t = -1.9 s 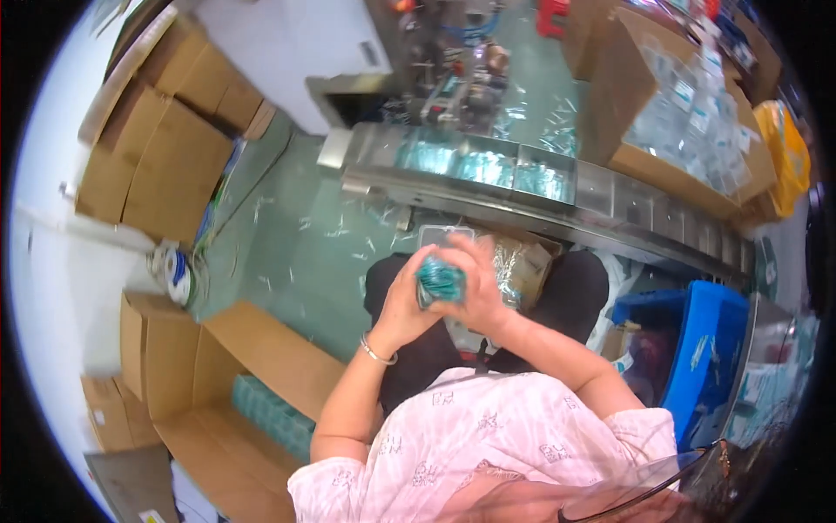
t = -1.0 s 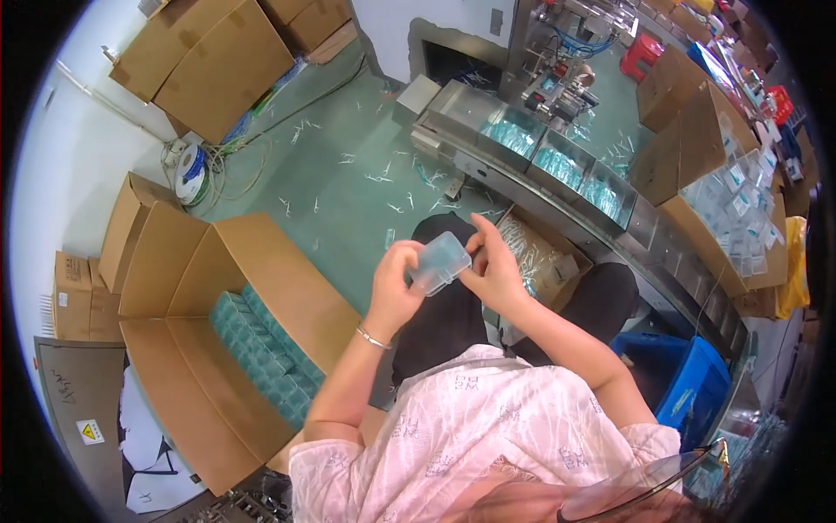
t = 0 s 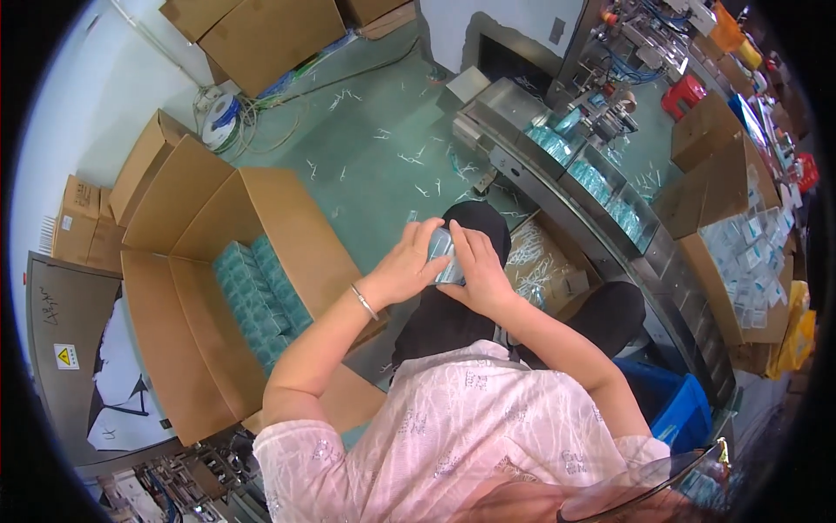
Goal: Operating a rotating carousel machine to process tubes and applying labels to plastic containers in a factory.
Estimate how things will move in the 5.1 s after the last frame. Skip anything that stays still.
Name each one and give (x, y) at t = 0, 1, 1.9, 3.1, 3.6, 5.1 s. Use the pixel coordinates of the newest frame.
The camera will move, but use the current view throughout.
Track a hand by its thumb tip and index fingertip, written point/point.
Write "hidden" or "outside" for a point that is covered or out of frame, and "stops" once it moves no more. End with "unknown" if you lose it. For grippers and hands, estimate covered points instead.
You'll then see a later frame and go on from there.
clear plastic container with hinged lid: (444, 255) (323, 245) hidden hidden hidden hidden
clear plastic container with hinged lid: hidden hidden (579, 286) (462, 300) (463, 306) (446, 232)
bunch of teal wrapped tubes: (444, 258) (325, 246) hidden hidden hidden hidden
bunch of teal wrapped tubes: (624, 217) (624, 217) (624, 217) (609, 213) (606, 205) (456, 238)
left hand: (448, 267)/(438, 219) (314, 263)/(289, 252) (272, 286)/(264, 275) (498, 302)/(500, 267) (499, 312)/(506, 277) (460, 259)/(438, 183)
right hand: (449, 285)/(457, 224) (500, 257)/(497, 221) (559, 315)/(564, 304) (604, 209)/(623, 221) (595, 190)/(615, 207) (471, 259)/(464, 218)

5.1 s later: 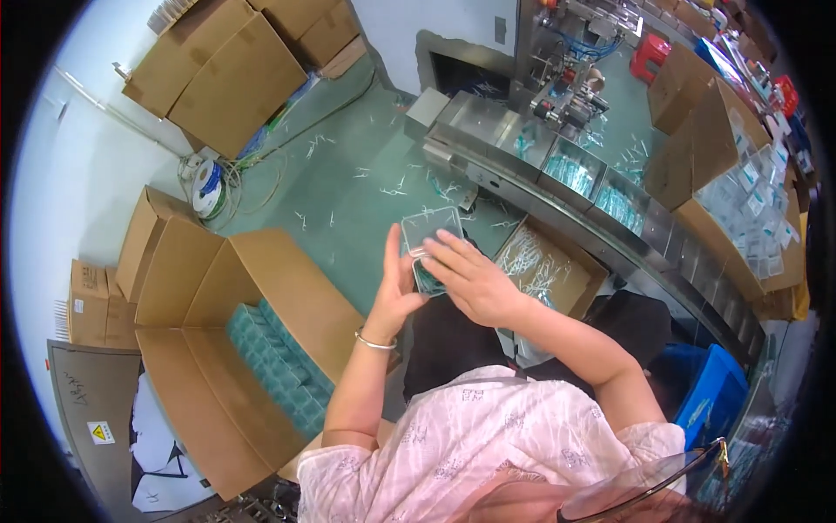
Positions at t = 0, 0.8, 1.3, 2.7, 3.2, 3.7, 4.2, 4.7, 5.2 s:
clear plastic container with hinged lid: (434, 261) (427, 280) (271, 360) hidden hidden hidden hidden hidden hidden
clear plastic container with hinged lid: hidden hidden hidden (741, 215) (529, 258) (488, 275) (514, 272) (508, 240) (437, 247)
bunch of teal wrapped tubes: (430, 277) (426, 283) (265, 361) hidden hidden hidden hidden hidden hidden
bunch of teal wrapped tubes: (618, 207) (618, 207) (618, 207) (618, 207) (608, 197) (594, 192) (606, 186) (509, 247) (434, 260)
left hand: (439, 296)/(404, 225) (427, 298)/(412, 252) (279, 357)/(255, 351) (521, 225)/(530, 200) (536, 290)/(527, 233) (493, 304)/(480, 250) (509, 294)/(511, 242) (504, 274)/(508, 227) (439, 282)/(406, 213)
right hand: (452, 293)/(433, 257) (435, 311)/(434, 252) (610, 256)/(617, 235) (743, 226)/(742, 223) (598, 199)/(620, 200) (587, 179)/(602, 202) (599, 187)/(604, 180) (492, 276)/(518, 226) (460, 285)/(446, 242)

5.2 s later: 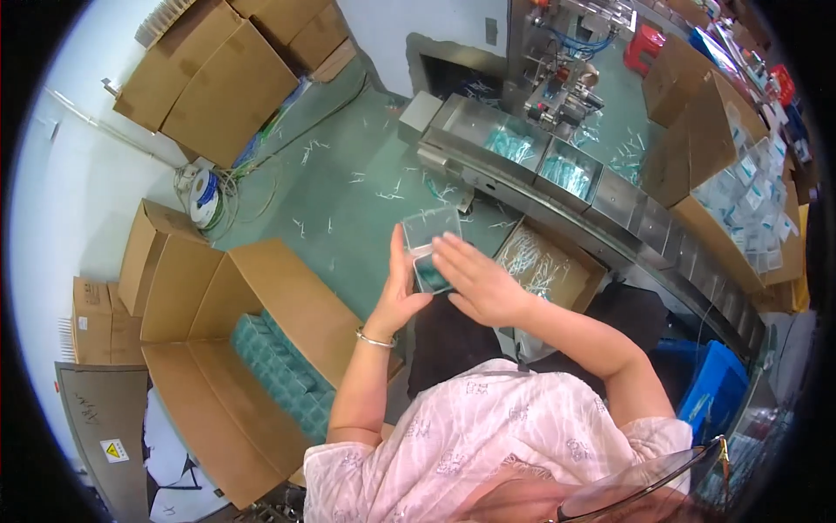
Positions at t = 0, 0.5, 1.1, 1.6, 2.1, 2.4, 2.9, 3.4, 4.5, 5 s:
clear plastic container with hinged lid: (434, 259) (428, 287) (419, 290) (241, 336) hidden hidden hidden hidden hidden hidden
clear plastic container with hinged lid: hidden hidden hidden hidden hidden hidden hidden (581, 231) (428, 259) (444, 256)
bunch of teal wrapped tubes: (431, 273) (430, 291) (419, 293) (242, 338) hidden hidden hidden hidden hidden hidden
bunch of teal wrapped tubes: (566, 174) (566, 174) (566, 174) (566, 174) (566, 174) (566, 174) (566, 174) (566, 174) (556, 170) (543, 172)
left hand: (437, 293)/(401, 226) (437, 316)/(428, 268) (421, 291)/(402, 253) (261, 337)/(243, 339) (319, 388)/(318, 380) (272, 316)/(253, 313) (439, 205)/(440, 180) (583, 270)/(591, 224) (440, 284)/(407, 238) (451, 283)/(419, 235)
right hand: (457, 296)/(442, 255) (452, 292)/(447, 235) (431, 310)/(428, 251) (567, 247)/(572, 217) (650, 266)/(651, 244) (692, 252)/(702, 240) (702, 186)/(702, 183) (607, 247)/(608, 243) (546, 157)/(564, 177) (529, 157)/(550, 170)

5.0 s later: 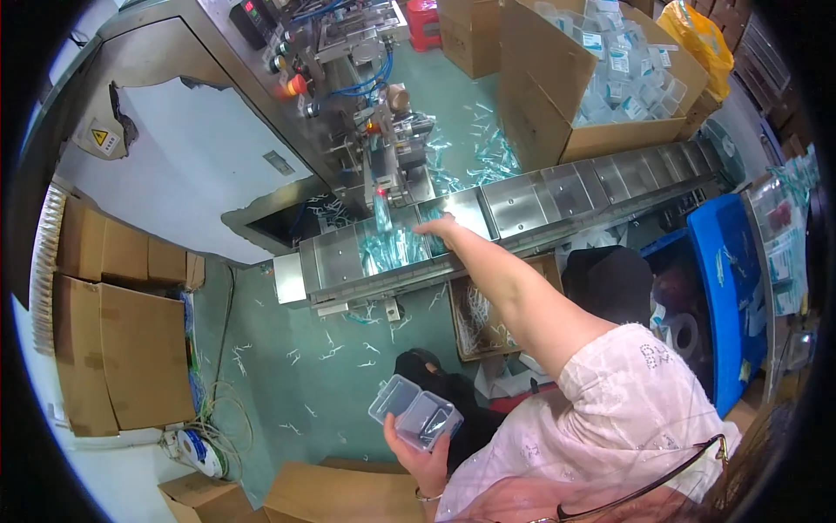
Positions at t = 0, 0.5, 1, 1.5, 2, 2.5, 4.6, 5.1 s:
clear plastic container with hinged lid: (423, 417) (446, 368) (442, 404) (422, 428) (438, 446) (415, 437) hidden hidden
bunch of teal wrapped tubes: (432, 228) (453, 287) (452, 400) (428, 439) (440, 443) (417, 431) hidden hidden
red plastic stool: hidden hidden hidden hidden hidden hidden (537, 406) (552, 416)
left hand: (449, 433)/(388, 417) (467, 390)/(418, 350) (467, 417)/(442, 401) (449, 448)/(379, 421) (459, 458)/(424, 429) (416, 440)/(383, 430) (405, 467)/(405, 452) (508, 419)/(509, 404)
right hand: (410, 231)/(436, 220) (454, 297)/(441, 270) (478, 423)/(454, 383) (458, 438)/(425, 444) (465, 444)/(423, 405) (444, 441)/(407, 421) (484, 427)/(482, 428) (604, 368)/(604, 360)

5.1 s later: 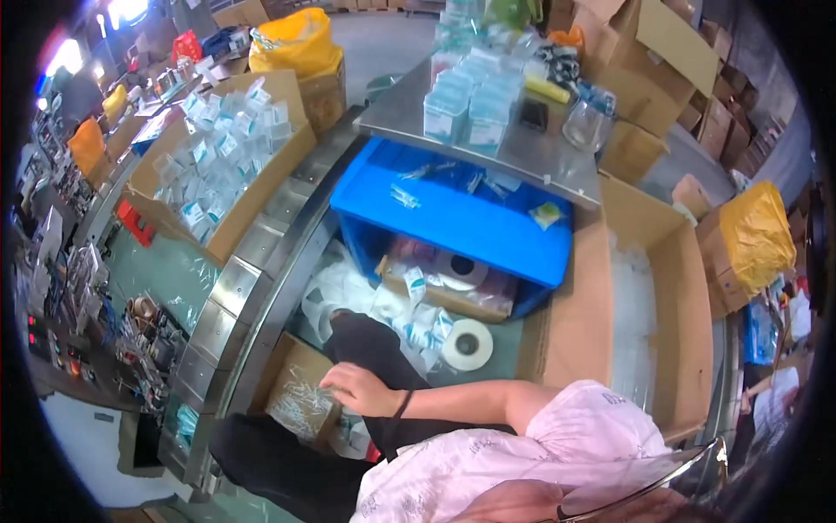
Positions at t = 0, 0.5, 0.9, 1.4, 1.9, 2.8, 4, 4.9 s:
long strip of blue and white labels: (428, 329) (428, 329) (428, 329) (428, 329) (427, 337) (330, 300) (396, 239) (364, 349)
left hand: (381, 462)/(370, 452) (340, 439)/(331, 427) (250, 461)/(246, 450) (248, 451)/(244, 442) (367, 344)/(369, 335) (308, 302)/(314, 303) (384, 210)/(389, 188) (298, 278)/(292, 272)
right hand: (336, 392)/(328, 387) (429, 374)/(427, 368) (538, 342)/(538, 337) (524, 337)/(522, 330) (439, 351)/(437, 343) (370, 355)/(365, 342) (409, 295)/(389, 302) (442, 390)/(426, 382)

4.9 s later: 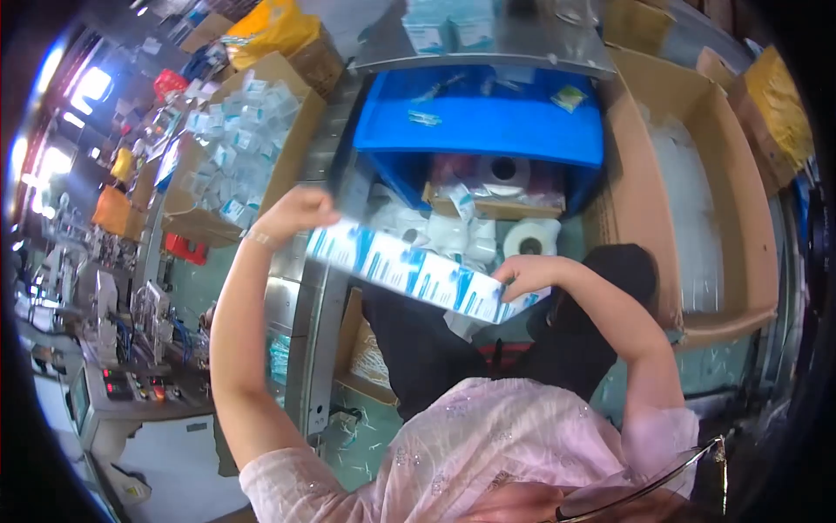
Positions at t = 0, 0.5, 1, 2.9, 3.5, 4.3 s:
long strip of blue and white labels: (415, 272) (434, 346) stops
long strip of blue and white labels: (461, 200) (461, 200) (461, 204) (423, 263) (404, 320) (397, 323)
left hand: (334, 222)/(326, 219) (346, 335)/(347, 330) (377, 288)/(367, 268) (351, 281)/(346, 267) (382, 296)/(368, 287) (279, 385)/(280, 391)
right hand: (506, 297)/(490, 293) (516, 300)/(513, 301) (479, 203)/(475, 196) (546, 216)/(545, 213) (444, 297)/(419, 279) (447, 319)/(438, 301)

